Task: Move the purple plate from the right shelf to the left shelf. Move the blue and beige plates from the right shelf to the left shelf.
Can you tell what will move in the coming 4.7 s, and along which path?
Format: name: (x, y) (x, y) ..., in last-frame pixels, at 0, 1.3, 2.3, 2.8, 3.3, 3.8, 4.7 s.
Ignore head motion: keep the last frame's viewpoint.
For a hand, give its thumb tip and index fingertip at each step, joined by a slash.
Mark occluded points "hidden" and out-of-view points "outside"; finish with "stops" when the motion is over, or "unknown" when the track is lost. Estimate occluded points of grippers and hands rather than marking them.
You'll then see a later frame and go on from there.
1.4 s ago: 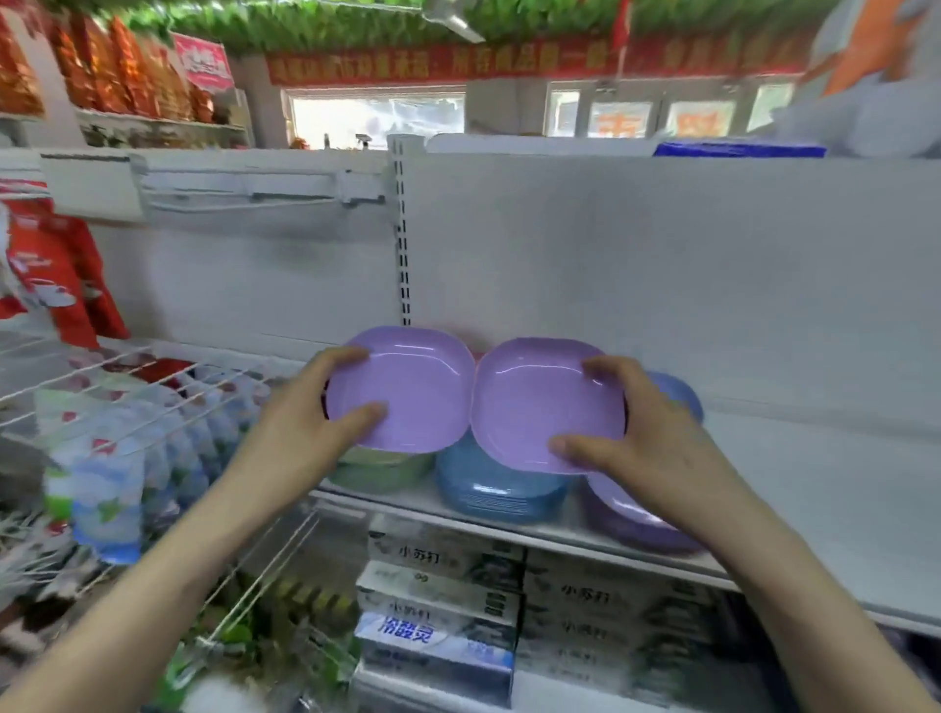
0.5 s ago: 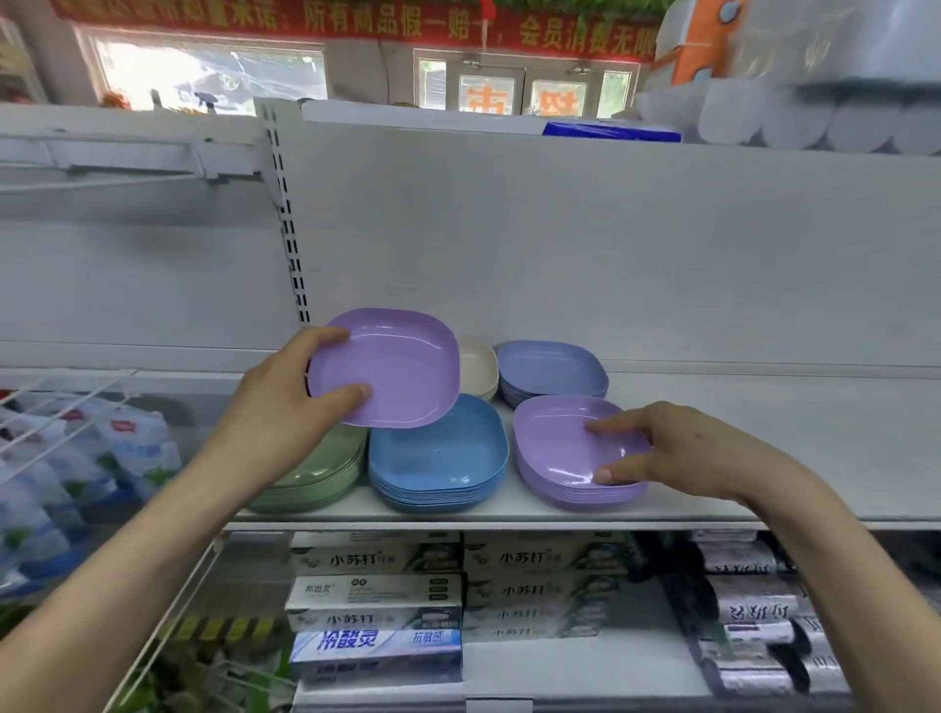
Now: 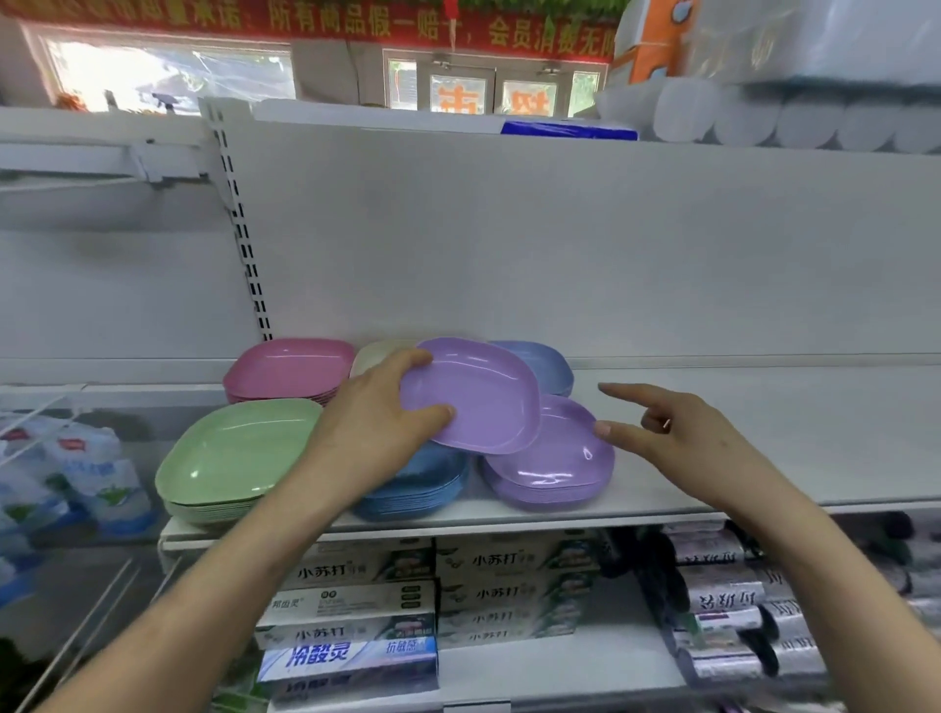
purple plate: (472, 395) (543, 439) stops
left hand: (446, 404)/(429, 351) (743, 390)/(722, 378) outside outside outside outside outside
right hand: (600, 420)/(600, 382) (842, 406)/(832, 397) outside outside outside outside outside

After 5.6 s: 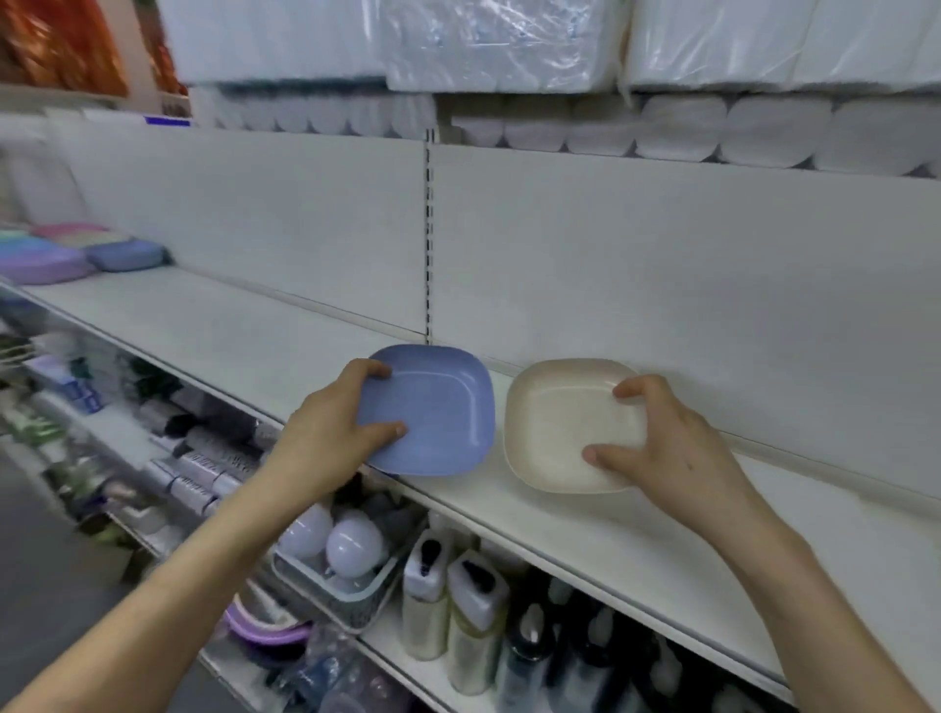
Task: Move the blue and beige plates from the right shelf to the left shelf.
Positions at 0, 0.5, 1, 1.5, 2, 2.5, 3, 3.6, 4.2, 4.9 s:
periwinkle blue plate: (426, 410) outside outside outside outside outside outside (7, 205) (19, 209) (29, 206)
beige plate: (575, 425) (121, 397) outside outside outside outside outside (62, 215) (88, 236) (83, 236)
left hand: (398, 426)/(386, 373) outside outside outside outside outside outside (5, 208)/(24, 197) (22, 214)/(31, 200) (33, 212)/(45, 196)
right hand: (587, 449)/(619, 391) (126, 417)/(163, 354) outside outside outside outside outside/(27, 209) (56, 227)/(91, 207) (77, 246)/(116, 237) (81, 227)/(110, 217)

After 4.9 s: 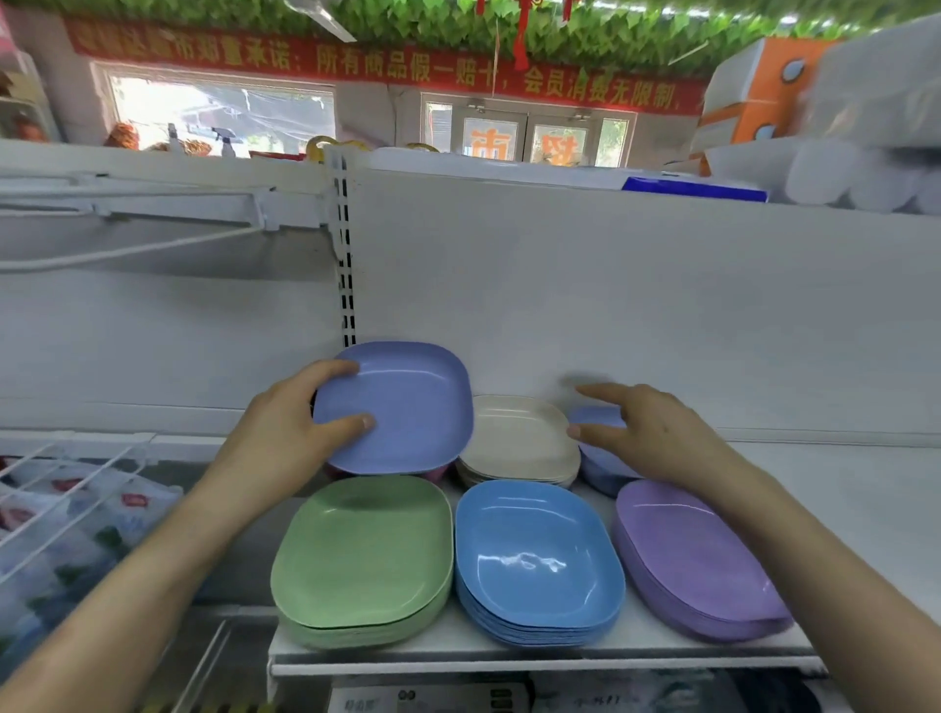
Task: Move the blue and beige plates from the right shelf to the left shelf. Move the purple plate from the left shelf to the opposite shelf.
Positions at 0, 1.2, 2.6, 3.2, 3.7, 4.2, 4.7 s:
periwinkle blue plate: (394, 407) (623, 428) (649, 441) stops
stack of purple plates: (694, 562) (694, 562) (694, 562) (694, 562) (707, 556) (760, 543) (927, 558)
left hand: (363, 417)/(356, 365) (608, 430)/(583, 386) (648, 473)/(602, 450) (745, 600)/(642, 479) (778, 643)/(660, 491) (837, 639)/(758, 494) outside
right hand: (571, 425)/(577, 383) (787, 429)/(773, 419) (758, 496)/(739, 472) (792, 566)/(764, 500) (784, 643)/(761, 531) (844, 639)/(839, 509) outside

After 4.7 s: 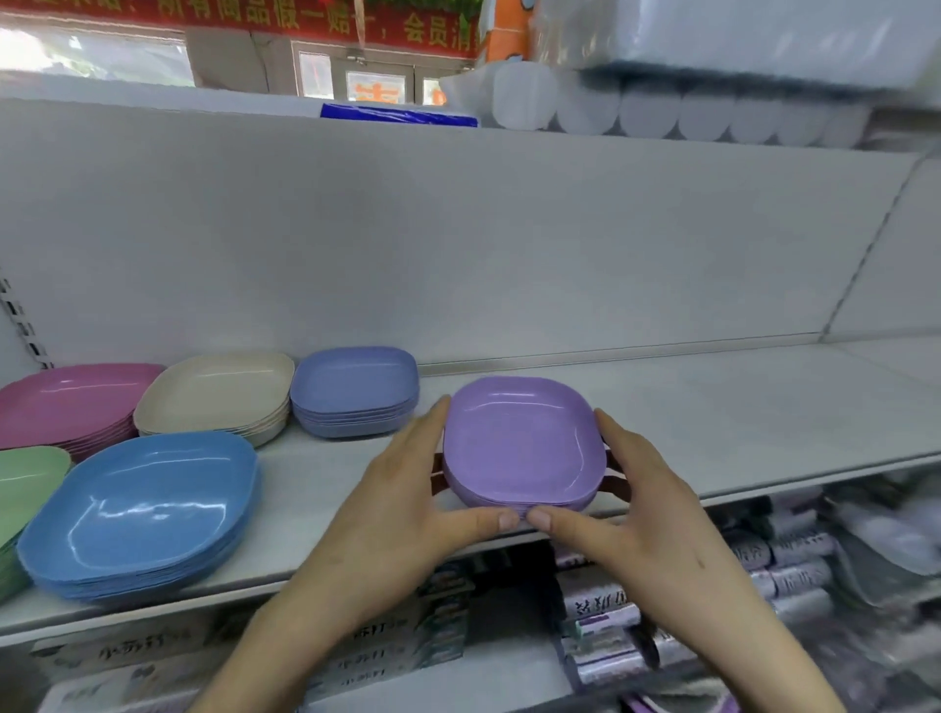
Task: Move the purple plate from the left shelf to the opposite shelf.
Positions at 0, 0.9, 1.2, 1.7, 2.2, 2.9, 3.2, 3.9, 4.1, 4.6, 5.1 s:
stack of purple plates: (523, 445) outside hidden hidden hidden hidden hidden hidden hidden hidden hidden
left hand: (529, 517)/(503, 402) outside unknown
right hand: (533, 521)/(576, 402) outside unknown

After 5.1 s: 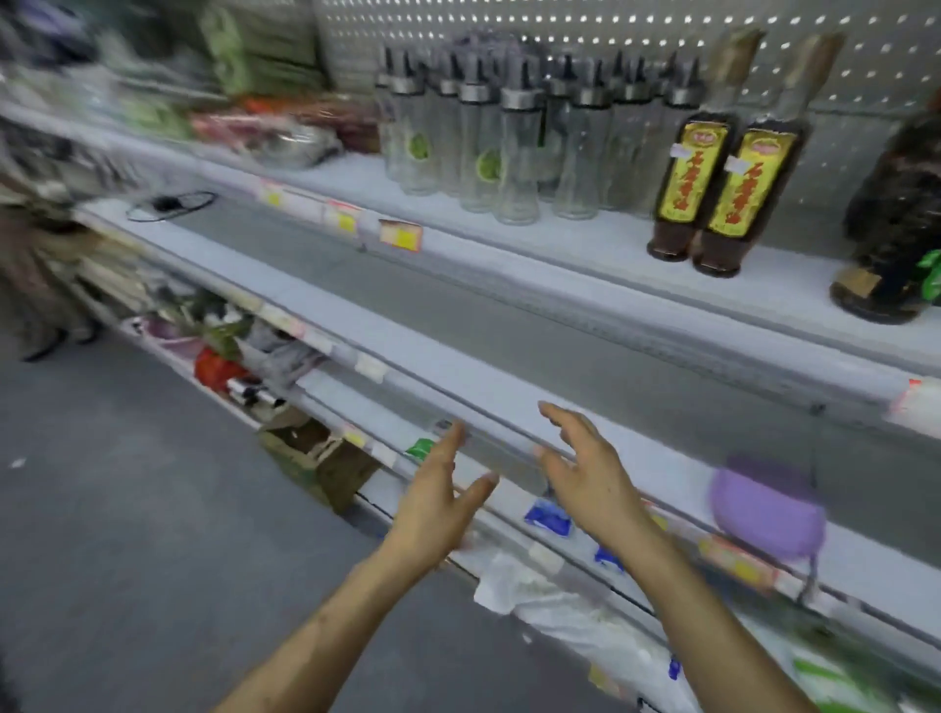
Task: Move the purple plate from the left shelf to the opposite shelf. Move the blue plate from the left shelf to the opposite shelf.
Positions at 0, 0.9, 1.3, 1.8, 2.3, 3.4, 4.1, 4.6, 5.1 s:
stack of bright blue plates: hidden hidden hidden hidden hidden hidden outside (139, 365) (386, 370)

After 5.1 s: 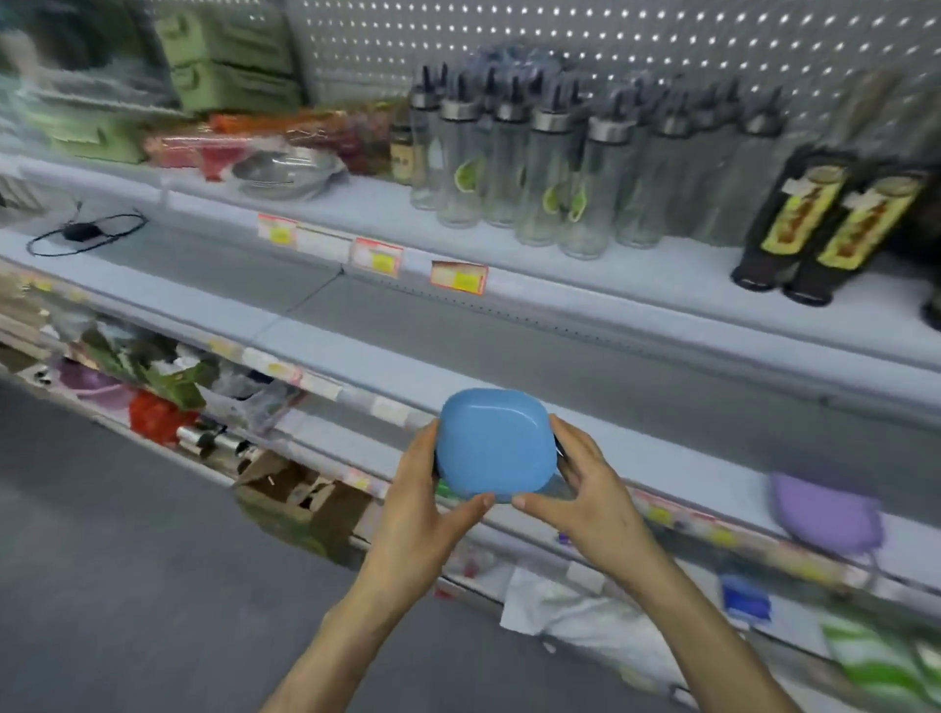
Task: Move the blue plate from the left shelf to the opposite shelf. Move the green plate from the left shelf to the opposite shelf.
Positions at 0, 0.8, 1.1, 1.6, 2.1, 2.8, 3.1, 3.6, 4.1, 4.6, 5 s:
stack of bright blue plates: (496, 444) (762, 484) (756, 479) (742, 470) (734, 473) (734, 469) (727, 464) (727, 464) hidden hidden hidden
left hand: (492, 493)/(459, 417) (759, 523)/(729, 453) (749, 514)/(730, 453) (726, 502)/(714, 449) (702, 505)/(706, 451) (697, 495)/(677, 439) (663, 462)/(635, 408) (434, 611)/(345, 569) unknown
right hand: (509, 497)/(535, 411) (762, 538)/(796, 467) (758, 524)/(785, 463) (747, 512)/(762, 462) (750, 512)/(765, 465) (752, 504)/(767, 458) (708, 463)/(725, 418) (490, 550)/(458, 505) unknown

